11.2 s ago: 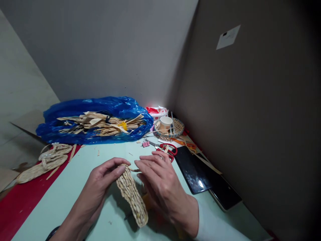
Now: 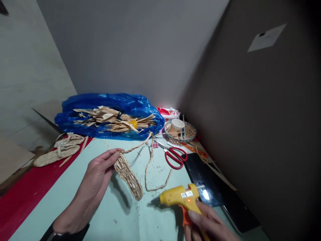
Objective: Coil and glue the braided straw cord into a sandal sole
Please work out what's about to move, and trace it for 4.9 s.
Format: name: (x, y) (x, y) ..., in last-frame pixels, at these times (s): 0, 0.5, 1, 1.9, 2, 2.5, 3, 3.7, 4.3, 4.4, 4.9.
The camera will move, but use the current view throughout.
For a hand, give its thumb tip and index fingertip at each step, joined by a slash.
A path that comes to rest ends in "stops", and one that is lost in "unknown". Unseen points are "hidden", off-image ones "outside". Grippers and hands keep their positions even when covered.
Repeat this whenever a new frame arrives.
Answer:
coiled straw sandal sole with braided cord tail: (128, 176) (135, 199) (139, 196) (138, 199) (138, 199) (138, 199) (137, 182) (142, 180) (144, 180) (144, 181) (146, 175)
yellow hot glue gun: (182, 197) (174, 207) (187, 200) stops
left hand: (125, 152)/(123, 150) (135, 163)/(132, 160) (138, 169)/(136, 168) (138, 172)/(135, 170) (138, 172)/(135, 170) (137, 169)/(135, 169) (134, 165)/(131, 164) (110, 145)/(112, 133) (146, 188)/(145, 166) (146, 189)/(145, 167) (142, 178)/(143, 159)
right hand: (187, 205)/(185, 225) (187, 195)/(194, 213) (163, 183)/(151, 182) (153, 188)/(152, 208) (153, 190)/(151, 209) (149, 202)/(143, 196) (134, 192)/(141, 188) (146, 191)/(151, 188) (144, 193)/(148, 183) (144, 194)/(146, 182) (147, 183)/(150, 177)

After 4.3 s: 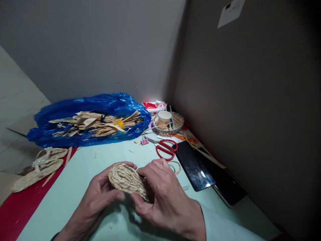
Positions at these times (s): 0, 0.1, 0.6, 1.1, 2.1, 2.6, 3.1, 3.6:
coiled straw sandal sole with braided cord tail: (130, 181) (130, 182) (133, 175) (128, 176) (133, 190) (133, 188) (130, 182) (129, 180)
left hand: (129, 190)/(130, 166) (130, 191)/(131, 168) (127, 180)/(129, 159) (129, 168)/(126, 158) (136, 182)/(134, 170) (135, 181)/(133, 167) (129, 170)/(128, 161) (129, 169)/(127, 160)
right hand: (131, 194)/(135, 183) (131, 195)/(134, 183) (135, 183)/(138, 176) (132, 183)/(132, 180) (133, 175)/(137, 181) (132, 178)/(136, 179) (137, 175)/(140, 171) (139, 177)/(135, 181)

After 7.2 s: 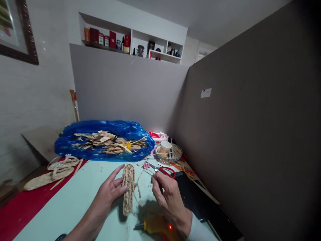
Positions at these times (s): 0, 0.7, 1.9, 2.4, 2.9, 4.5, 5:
coiled straw sandal sole with braided cord tail: (128, 189) (128, 190) (129, 186) (127, 190) (126, 195) (115, 194) (125, 202)
left hand: (130, 181)/(123, 164) (132, 181)/(127, 170) (132, 176)/(129, 169) unknown
right hand: (146, 182)/(147, 180) (164, 168)/(159, 175) (156, 178)/(164, 188) (144, 192)/(137, 190) (167, 168)/(167, 180) (165, 168)/(169, 182) (149, 182)/(145, 185)

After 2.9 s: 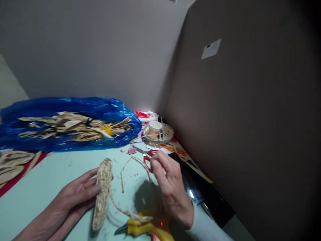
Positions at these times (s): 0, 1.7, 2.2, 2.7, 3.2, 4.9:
coiled straw sandal sole with braided cord tail: (102, 193) (86, 196) (96, 208) (103, 213) (105, 214) hidden
left hand: (102, 186)/(103, 164) (91, 183)/(93, 163) (96, 188)/(101, 164) (97, 193)/(105, 169) (99, 198)/(104, 167) unknown
right hand: (154, 158)/(155, 174) (152, 158)/(157, 177) (128, 180)/(122, 186) (129, 183)/(129, 195) (134, 182)/(140, 200) (131, 179)/(139, 202)

